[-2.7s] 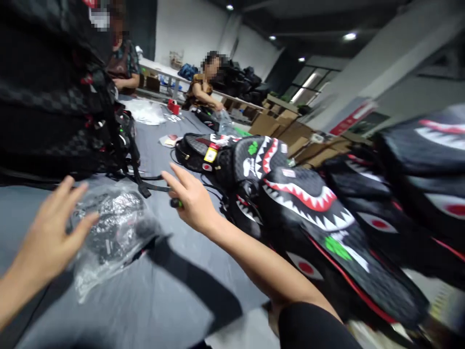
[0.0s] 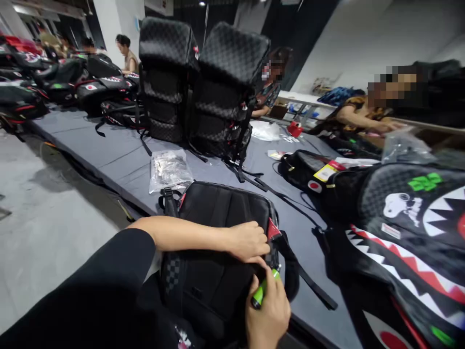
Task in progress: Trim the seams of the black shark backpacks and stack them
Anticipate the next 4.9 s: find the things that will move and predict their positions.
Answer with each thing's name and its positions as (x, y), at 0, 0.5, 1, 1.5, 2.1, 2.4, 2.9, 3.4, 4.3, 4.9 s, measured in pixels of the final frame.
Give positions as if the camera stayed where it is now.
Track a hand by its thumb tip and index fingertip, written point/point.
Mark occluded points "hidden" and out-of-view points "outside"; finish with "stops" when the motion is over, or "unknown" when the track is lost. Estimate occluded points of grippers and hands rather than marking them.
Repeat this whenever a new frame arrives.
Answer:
green pen-shaped trimming tool: (264, 289) (268, 300) (295, 291) (286, 284) (283, 285) (282, 282) (284, 283) (289, 291) outside (303, 299)
black shark backpack: (218, 257) (212, 252) (211, 243) (213, 240) (214, 241) (215, 242) (216, 241) (214, 236) (242, 228) (225, 263)
left hand: (270, 272)/(259, 251) (256, 236)/(253, 222) (245, 252)/(249, 246) (246, 252)/(248, 247) (246, 251)/(248, 246) (245, 252)/(248, 245) (246, 252)/(248, 245) (247, 248)/(250, 244) (277, 280)/(262, 268) (255, 271)/(255, 273)
right hand: (254, 278)/(269, 266) (262, 288)/(270, 279) (274, 269)/(272, 272) (263, 265)/(265, 268) (262, 265)/(264, 266) (263, 264)/(264, 266) (263, 263)/(264, 265) (273, 269)/(275, 271) (312, 321)/(323, 309) (287, 303)/(279, 280)

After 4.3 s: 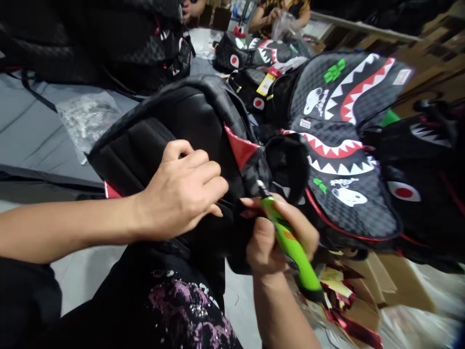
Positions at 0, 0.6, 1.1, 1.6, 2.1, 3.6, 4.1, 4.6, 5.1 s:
green pen-shaped trimming tool: (289, 244) (245, 200) (219, 195) (238, 206) (218, 216) (227, 213) (249, 217) (233, 208) (236, 194)
black shark backpack: (193, 165) (187, 201) (179, 198) (184, 202) (192, 203) (197, 205) (193, 204) (191, 203) (196, 199)
left hand: (220, 197)/(208, 193) (208, 197)/(208, 199) (206, 195)/(204, 198) (196, 191)/(202, 196) (215, 178)/(238, 155) (176, 168)/(183, 172) (205, 182)/(243, 160) (206, 174)/(244, 155) (212, 167)/(242, 150)
right hand: (248, 214)/(255, 202) (234, 208)/(228, 194) (219, 211)/(217, 209) (223, 210)/(221, 197) (220, 225)/(210, 206) (221, 216)/(216, 202) (229, 206)/(231, 191) (219, 204)/(218, 191) (225, 192)/(224, 183)

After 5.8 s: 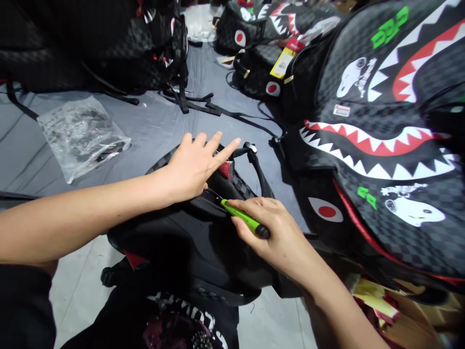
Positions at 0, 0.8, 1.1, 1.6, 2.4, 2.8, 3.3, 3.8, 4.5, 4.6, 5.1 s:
green pen-shaped trimming tool: (243, 217) (226, 209) (230, 211) (229, 210) (229, 221) (226, 244) (200, 243) (185, 245) (157, 246) (157, 245) (162, 238)
black shark backpack: (196, 228) (188, 228) (189, 229) (187, 224) (190, 232) (193, 255) (185, 269) (175, 274) (177, 261) stops
left hand: (207, 182)/(238, 140) (207, 179)/(234, 142) (207, 175)/(233, 143) (209, 177)/(233, 144) (209, 179)/(231, 149) (202, 197)/(223, 166) (182, 213)/(189, 181) (153, 226)/(173, 177) (138, 220)/(155, 174) (139, 217)/(155, 175) (125, 215)/(138, 171)
right hand: (235, 215)/(226, 203) (223, 211)/(209, 200) (224, 211)/(207, 199) (220, 209)/(211, 198) (219, 214)/(213, 206) (217, 240)/(212, 229) (194, 245)/(191, 235) (172, 242)/(171, 236) (148, 247)/(148, 240) (148, 246)/(149, 237) (151, 237)/(150, 227)

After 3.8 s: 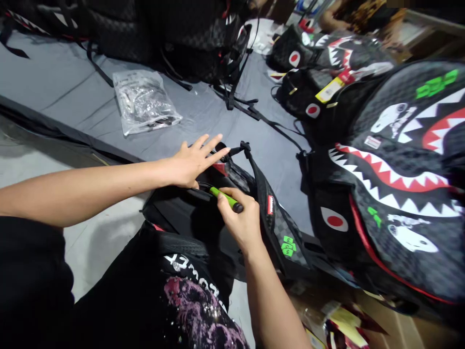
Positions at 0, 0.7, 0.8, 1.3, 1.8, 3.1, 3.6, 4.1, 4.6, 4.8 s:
green pen-shaped trimming tool: (227, 200) (201, 197) (201, 196) (205, 193) (190, 183) (190, 185) (189, 182) (189, 183) (194, 182) (195, 182)
black shark backpack: (211, 221) (210, 215) (210, 215) (212, 214) (204, 205) (198, 200) (198, 198) (198, 197) stops
left hand: (195, 185)/(228, 148) (179, 179)/(208, 144) (180, 177)/(210, 145) (171, 171)/(199, 136) (175, 167)/(201, 139) (179, 166)/(202, 138) stops
right hand: (218, 194)/(214, 193) (195, 195)/(193, 192) (195, 194)/(194, 190) (198, 189)/(195, 183) (183, 182)/(181, 177) (187, 185)/(179, 178) (186, 184)/(179, 177) (185, 184)/(178, 176) (187, 184)/(183, 176) (189, 185)/(183, 175)

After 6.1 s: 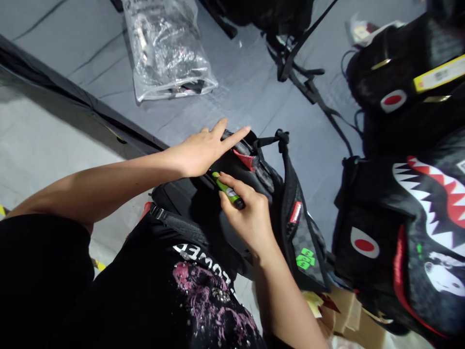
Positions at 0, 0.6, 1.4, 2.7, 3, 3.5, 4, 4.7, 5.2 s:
green pen-shaped trimming tool: (228, 191) (225, 188) (227, 190) (288, 153) (290, 138) (308, 160) (354, 216) (232, 195) (245, 228)
black shark backpack: (231, 208) (232, 212) (230, 214) (238, 206) (238, 206) (238, 206) (240, 224) (229, 213) (236, 219)
clear plastic bag of tags: (169, 50) (169, 50) (169, 50) (283, 94) (285, 91) (299, 93) (277, 103) stops
small black tag card: hidden hidden hidden (283, 141) (279, 136) (285, 142) (304, 186) hidden hidden
left hand: (206, 162)/(249, 128) (201, 156)/(246, 130) (217, 124)/(230, 95) (277, 123)/(290, 117) (295, 117)/(295, 117) (325, 105)/(350, 86) (235, 188)/(251, 167) (199, 188)/(187, 149) (218, 199)/(219, 196)
right hand: (223, 192)/(215, 177) (220, 190)/(211, 176) (224, 190)/(215, 178) (290, 154)/(290, 149) (287, 146)/(287, 139) (300, 151)/(287, 152) (331, 200)/(316, 195) (241, 197)/(229, 195) (258, 214)/(233, 201)

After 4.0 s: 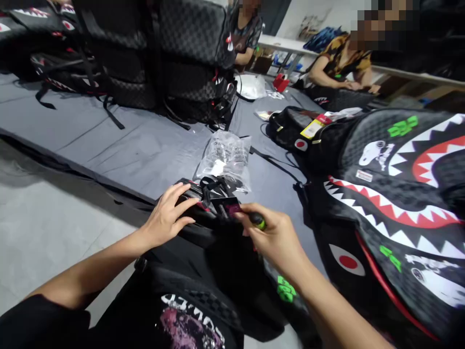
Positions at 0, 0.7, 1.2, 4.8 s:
green pen-shaped trimming tool: (256, 221) (200, 228) (199, 246) hidden
black shark backpack: (214, 257) (207, 249) (203, 248) outside
black shark backpack: (392, 252) (392, 252) (392, 252) (424, 240)
left hand: (194, 219)/(198, 201) (175, 227)/(161, 197) (176, 225)/(177, 223) unknown
right hand: (240, 213)/(237, 213) (206, 228)/(199, 229) (206, 233)/(189, 227) (349, 212)/(368, 210)

